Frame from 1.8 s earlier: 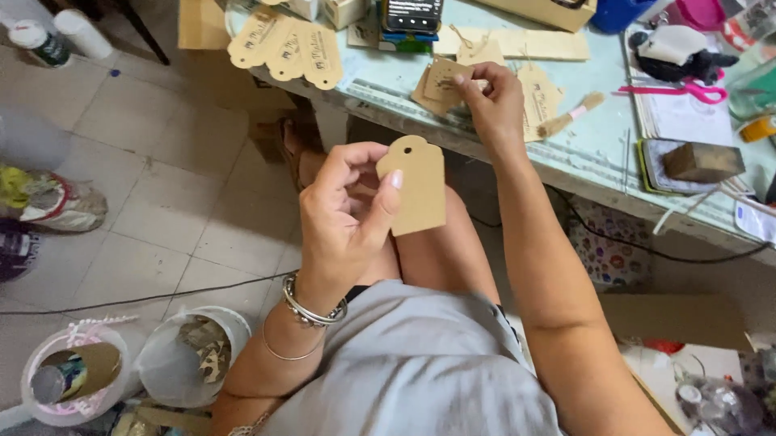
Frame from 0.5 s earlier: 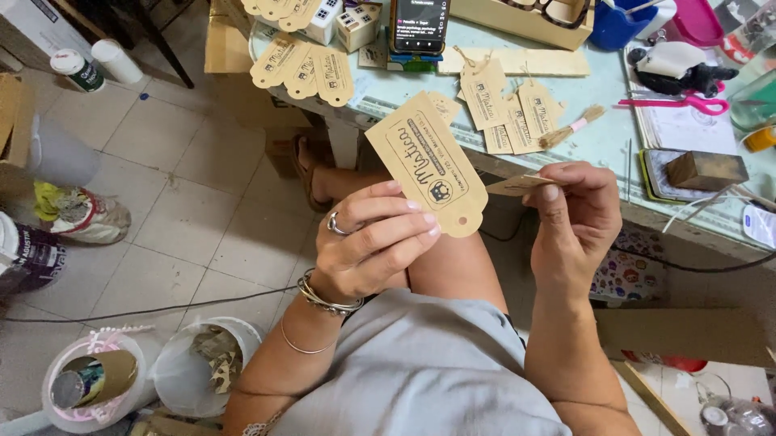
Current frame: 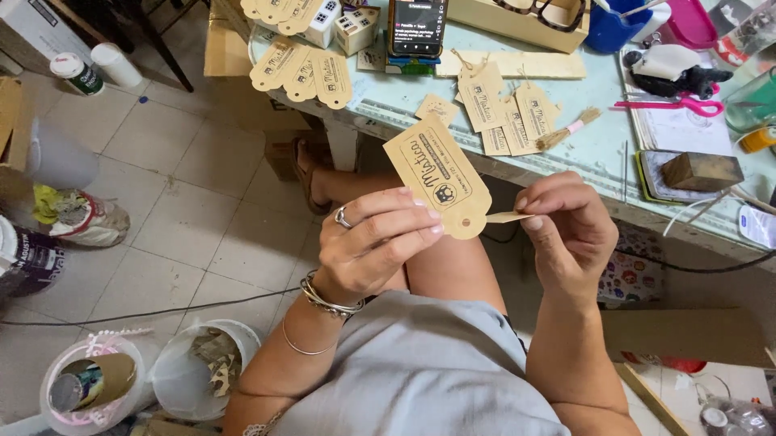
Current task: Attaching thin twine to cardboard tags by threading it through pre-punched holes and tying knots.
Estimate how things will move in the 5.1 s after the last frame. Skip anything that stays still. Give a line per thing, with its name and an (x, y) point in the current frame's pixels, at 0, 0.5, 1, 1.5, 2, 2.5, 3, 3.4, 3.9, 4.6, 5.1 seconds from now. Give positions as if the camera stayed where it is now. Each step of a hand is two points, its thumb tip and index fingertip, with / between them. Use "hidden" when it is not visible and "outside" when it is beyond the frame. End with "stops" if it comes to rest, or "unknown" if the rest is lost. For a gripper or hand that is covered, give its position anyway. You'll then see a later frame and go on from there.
large scalloped cardboard tag: (439, 177) (437, 173) (441, 174) (440, 173) (438, 180) (412, 166) (420, 179) (439, 215) stops
small square stamped cardboard tag: (509, 217) (498, 213) (495, 213) hidden hidden hidden (451, 189) (450, 200) (453, 207) (451, 203) (444, 205)
left hand: (418, 245)/(441, 236) (434, 246)/(444, 247) (431, 252)/(442, 250) (439, 244)/(439, 248) (429, 233)/(444, 232) (402, 177)/(419, 187) (408, 174)/(417, 158) (429, 189)/(439, 174) (438, 188)/(439, 173) stops
right hand: (530, 210)/(531, 208) (516, 204)/(516, 200) (499, 211)/(500, 206) (493, 211)/(495, 208) (499, 217)/(505, 209) (468, 190)/(476, 191) (463, 188)/(470, 186) (475, 190)/(480, 193) (473, 200)/(482, 191) (467, 203)/(480, 187) (459, 205)/(470, 188)

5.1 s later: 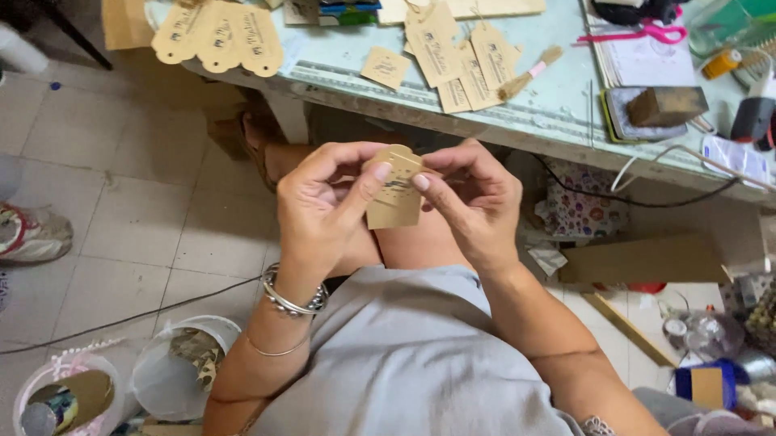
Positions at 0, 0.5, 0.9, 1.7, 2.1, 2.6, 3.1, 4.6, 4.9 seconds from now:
large scalloped cardboard tag: (395, 194) (373, 196) (391, 199) (389, 218) (387, 220) (262, 181) (365, 199) (416, 193) (416, 195)
small square stamped cardboard tag: (398, 182) (379, 185) (394, 182) (389, 206) (388, 209) (257, 164) (371, 184) (427, 181) (429, 179)
bundle of twine with pink band: (531, 73) (531, 73) (520, 67) (436, 196) (433, 200) (523, 98) (544, 75) stops
single strand of twine: hidden hidden hidden hidden hidden (271, 149) (377, 174) (429, 177) (429, 181)
left hand: (388, 165)/(384, 146) (357, 163)/(353, 157) (372, 163)/(368, 160) (390, 170)/(398, 158) (389, 172)/(394, 168) (218, 126)/(233, 130) (359, 155)/(360, 151) (419, 189)/(392, 165) (420, 190)/(410, 164)
right hand: (415, 178)/(426, 157) (498, 95)/(492, 83) (538, 64)/(539, 65) (433, 197)/(439, 198) (430, 202)/(436, 203) (515, 105)/(522, 106) (463, 130)/(462, 96) (433, 181)/(445, 189) (435, 180)/(446, 188)

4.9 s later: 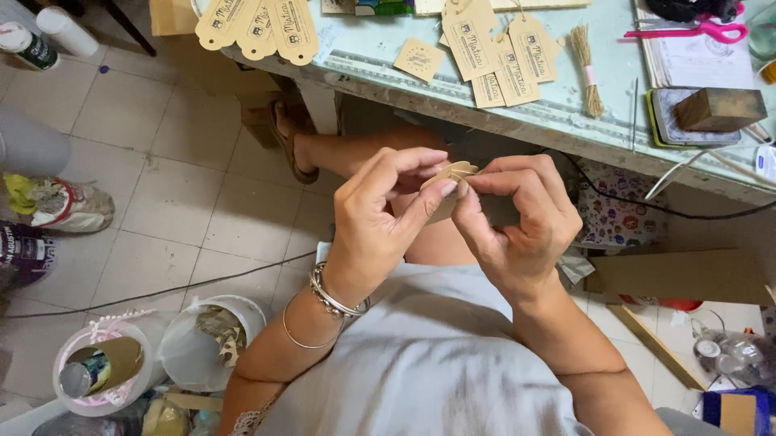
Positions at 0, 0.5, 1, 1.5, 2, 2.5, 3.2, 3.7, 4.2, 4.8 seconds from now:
large scalloped cardboard tag: (444, 190) (448, 187) (440, 190) (446, 181) (458, 177) (456, 190) (418, 206) (405, 158) (430, 191) (434, 255)
small square stamped cardboard tag: (458, 174) (461, 173) (460, 176) (464, 171) (467, 171) (463, 177) (424, 197) (413, 148) (442, 180) (439, 233)
single strand of twine: (458, 177) (461, 177) (457, 180) (459, 177) (457, 178) (461, 180) (426, 184) (432, 174) (427, 186) (467, 190)
left hand: (448, 186)/(440, 159) (445, 187)/(455, 161) (443, 178)/(442, 162) (453, 176)/(445, 166) (455, 179)/(451, 175) (450, 187)/(454, 170) (360, 148)/(387, 136) (348, 143)/(371, 129) (405, 163)/(408, 151) (459, 186)/(455, 170)
right hand: (464, 177)/(476, 185) (467, 178)/(477, 184) (463, 182)/(472, 187) (463, 179)/(468, 185) (461, 179)/(467, 183) (464, 178)/(467, 181) (460, 189)/(457, 185) (479, 200)/(484, 192) (480, 198)/(509, 178) (446, 200)/(459, 180)

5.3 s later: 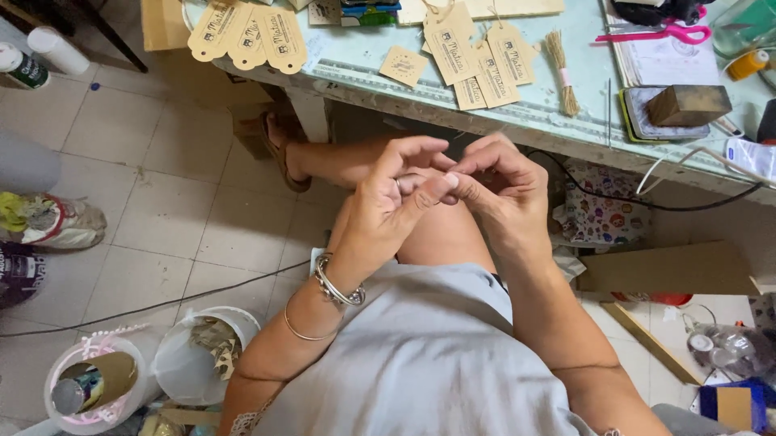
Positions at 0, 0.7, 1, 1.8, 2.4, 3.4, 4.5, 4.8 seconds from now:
single strand of twine: (453, 176) (457, 182) (461, 181) (459, 195) (461, 188) (459, 188) (449, 176) (458, 180)
left hand: (446, 180)/(443, 144) (457, 188)/(460, 183) (450, 191)/(452, 188) (457, 205)/(459, 201) (454, 189)/(460, 191) (452, 193)/(461, 190) (443, 194)/(448, 180) (455, 190)/(458, 184)
right hand: (438, 177)/(450, 174) (474, 168)/(477, 175) (470, 188)/(466, 159) (462, 194)/(461, 190) (464, 187)/(458, 183) (463, 180)/(457, 178) (465, 180)/(466, 179) (462, 181)/(464, 184)

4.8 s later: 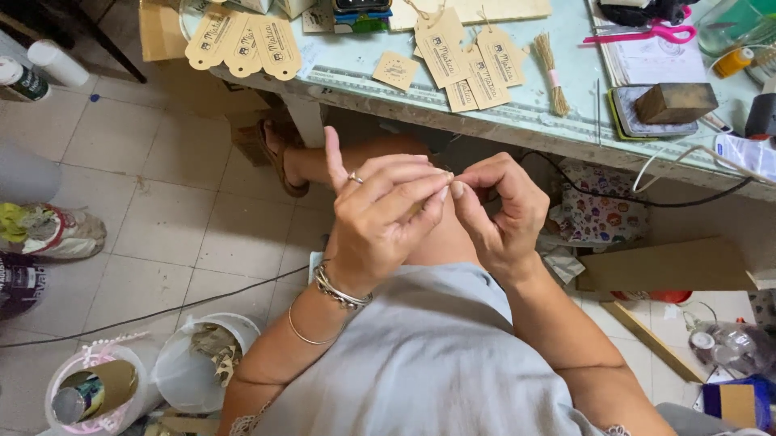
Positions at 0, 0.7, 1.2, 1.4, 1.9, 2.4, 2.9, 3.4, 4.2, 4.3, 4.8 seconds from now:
large scalloped cardboard tag: (421, 226) (423, 235) (432, 223) (436, 218) (438, 218) (441, 218) (443, 218) (443, 211) hidden hidden hidden
left hand: (447, 188)/(450, 182) (446, 190)/(447, 170) (454, 190)/(458, 183) (448, 191)/(451, 187) (448, 185)/(447, 179) (443, 185)/(446, 177) (446, 188)/(448, 182) (444, 180)/(446, 173) (437, 182)/(435, 179) (436, 182)/(434, 179) (440, 188)/(443, 182)

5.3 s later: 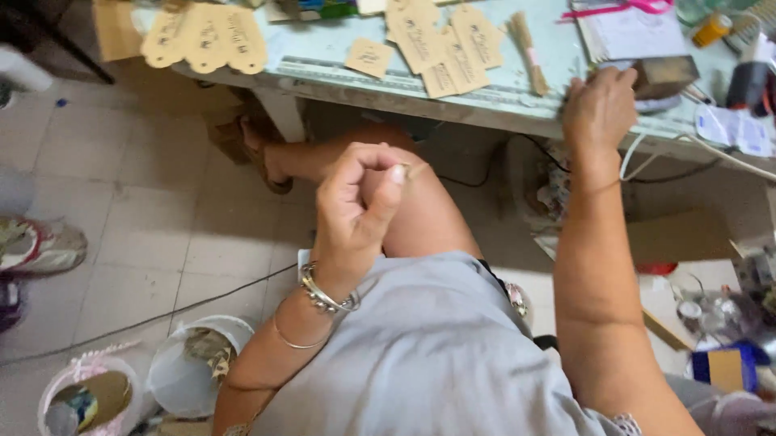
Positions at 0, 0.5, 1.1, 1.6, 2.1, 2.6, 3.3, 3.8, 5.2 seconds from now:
large scalloped cardboard tag: hidden hidden (392, 213) (398, 206) (404, 213) (412, 208) (402, 226) (413, 213) hidden
small square stamped cardboard tag: hidden hidden hidden (401, 198) (407, 191) (414, 191) (411, 216) hidden hidden
single strand of twine: (412, 170) (396, 161) (395, 161) (402, 165) (409, 174) (414, 178) (427, 182) (431, 185) hidden
thin metal needle tool: hidden hidden (408, 175) (413, 174) (419, 177) (427, 179) (453, 216) (453, 215) hidden
left hand: (394, 170)/(402, 172) (384, 169)/(390, 172) (388, 172)/(391, 167) (394, 173)/(398, 169) (399, 175)/(407, 173) (405, 174)/(415, 173) (415, 184)/(423, 179) (421, 188)/(426, 176) (443, 234)/(447, 234)
right hand: (577, 81)/(598, 80) (576, 89)/(578, 91) (436, 188)/(424, 177) (440, 177)/(427, 169) (437, 168)/(421, 166) (444, 171)/(428, 162) (433, 171)/(433, 177) (448, 173)/(441, 183) (467, 229)/(457, 231)

